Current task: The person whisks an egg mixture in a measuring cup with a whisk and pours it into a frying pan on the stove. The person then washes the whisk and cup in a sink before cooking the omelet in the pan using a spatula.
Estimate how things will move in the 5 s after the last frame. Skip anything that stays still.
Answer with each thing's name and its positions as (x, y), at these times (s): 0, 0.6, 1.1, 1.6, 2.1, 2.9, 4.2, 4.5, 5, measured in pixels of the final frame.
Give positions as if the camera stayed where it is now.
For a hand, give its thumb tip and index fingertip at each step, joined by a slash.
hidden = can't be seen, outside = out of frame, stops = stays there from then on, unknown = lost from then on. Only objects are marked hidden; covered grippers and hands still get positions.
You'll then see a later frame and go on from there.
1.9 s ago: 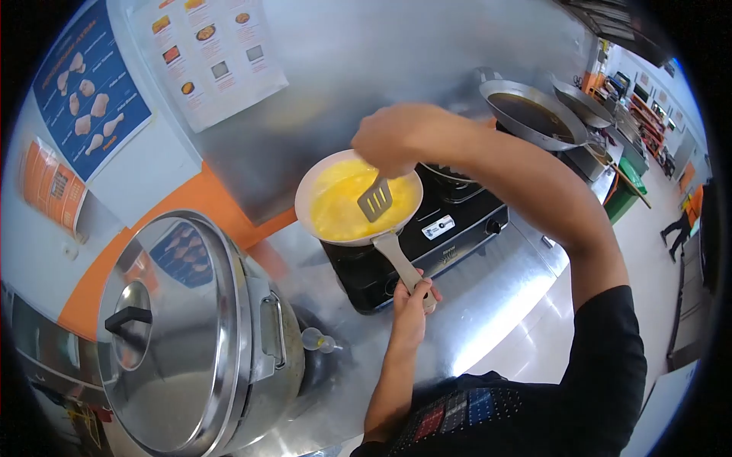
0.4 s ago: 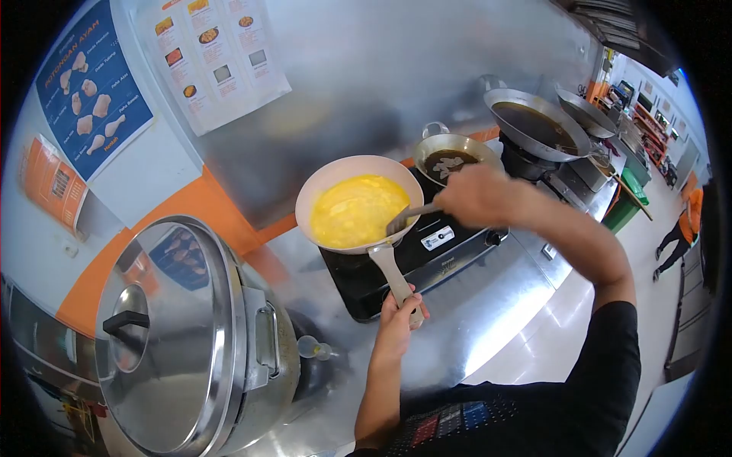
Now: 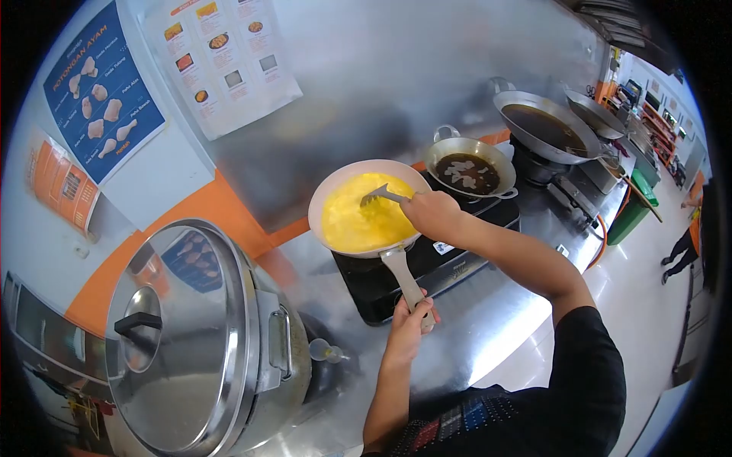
grey slotted spatula: (385, 194) (423, 218) (387, 200) (432, 200) (369, 221) (439, 202) (407, 229) (378, 207) (410, 188)
right hand: (417, 215)/(416, 213) (478, 211)/(471, 208) (412, 228)/(411, 225) (486, 197)/(475, 189) (410, 233)/(403, 223) (479, 196)/(469, 191) (443, 244)/(444, 241) (400, 233)/(402, 230) (458, 187)/(451, 181)

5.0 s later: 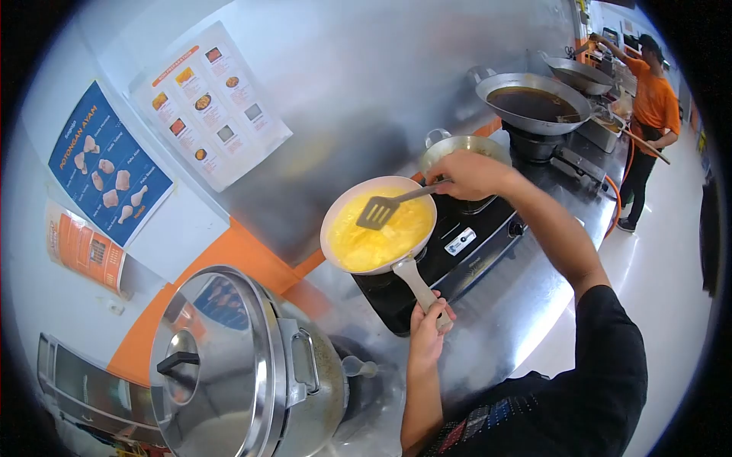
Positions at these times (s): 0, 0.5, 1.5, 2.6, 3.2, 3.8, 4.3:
grey slotted spatula: (398, 201) (369, 249) (430, 226) (386, 226) (386, 203) (385, 185) (408, 217)
right hand: (442, 189)/(436, 185) (412, 257)/(409, 251) (465, 217)/(467, 209) (363, 211)/(360, 206) (407, 210)/(405, 208) (418, 171)/(415, 169) (445, 215)/(445, 212)

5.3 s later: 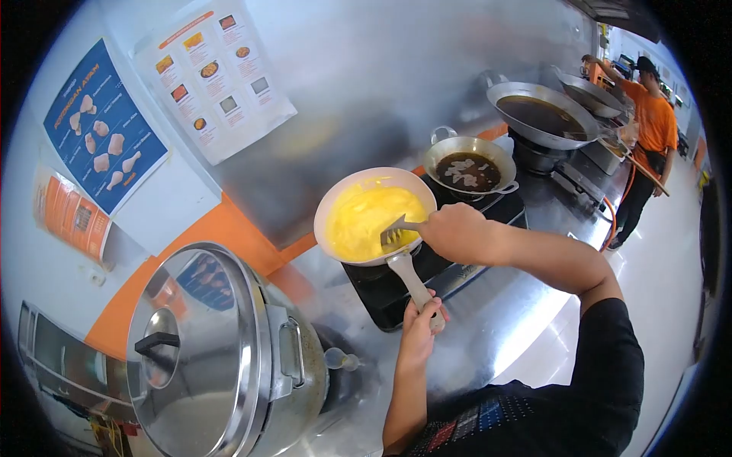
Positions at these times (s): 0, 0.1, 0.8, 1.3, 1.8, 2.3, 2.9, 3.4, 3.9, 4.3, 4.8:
grey slotted spatula: (404, 226) (395, 220) (411, 193) (366, 236) (370, 197) (419, 220) (379, 193) (406, 231) (384, 207) (404, 223) (404, 223)
left hand: (438, 300)/(434, 294) (437, 300)/(433, 294) (438, 302)/(434, 295) (436, 299)/(433, 293) (437, 299)/(433, 294) (436, 298)/(432, 292) (437, 299)/(434, 293) (437, 299)/(434, 293) (435, 297)/(432, 293) (401, 315)/(439, 306) (521, 343)/(524, 352)
right hand: (442, 241)/(442, 237) (429, 237)/(430, 235) (461, 176)/(448, 171) (410, 238)/(403, 232) (400, 202)/(398, 198) (458, 208)/(445, 205) (417, 191)/(408, 188) (446, 231)/(437, 225) (418, 231)/(404, 216) (501, 295)/(503, 274) outside/(545, 437)

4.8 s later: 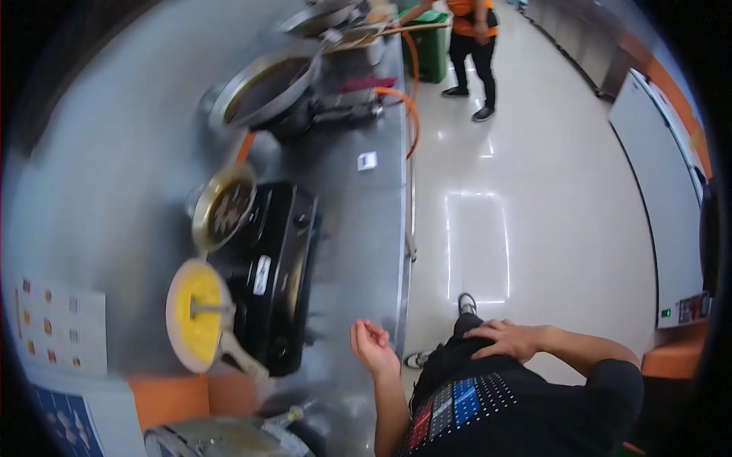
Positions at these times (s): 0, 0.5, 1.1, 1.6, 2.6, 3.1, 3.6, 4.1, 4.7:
left hand: (356, 321)/(365, 325) (440, 312)/(442, 316) (478, 164)/(476, 178) (570, 111)/(570, 114) (556, 56)/(555, 59) (527, 58)/(528, 61) (508, 45)/(509, 47) (494, 33)/(494, 35) (531, 45)/(531, 47)
right hand: (510, 367)/(476, 359) (575, 293)/(568, 285) (605, 210)/(599, 194) (609, 148)/(610, 145) (586, 66)/(585, 67) (568, 39)/(566, 38) (539, 23)/(537, 23) (509, 8)/(507, 8) (501, 9)/(501, 10)

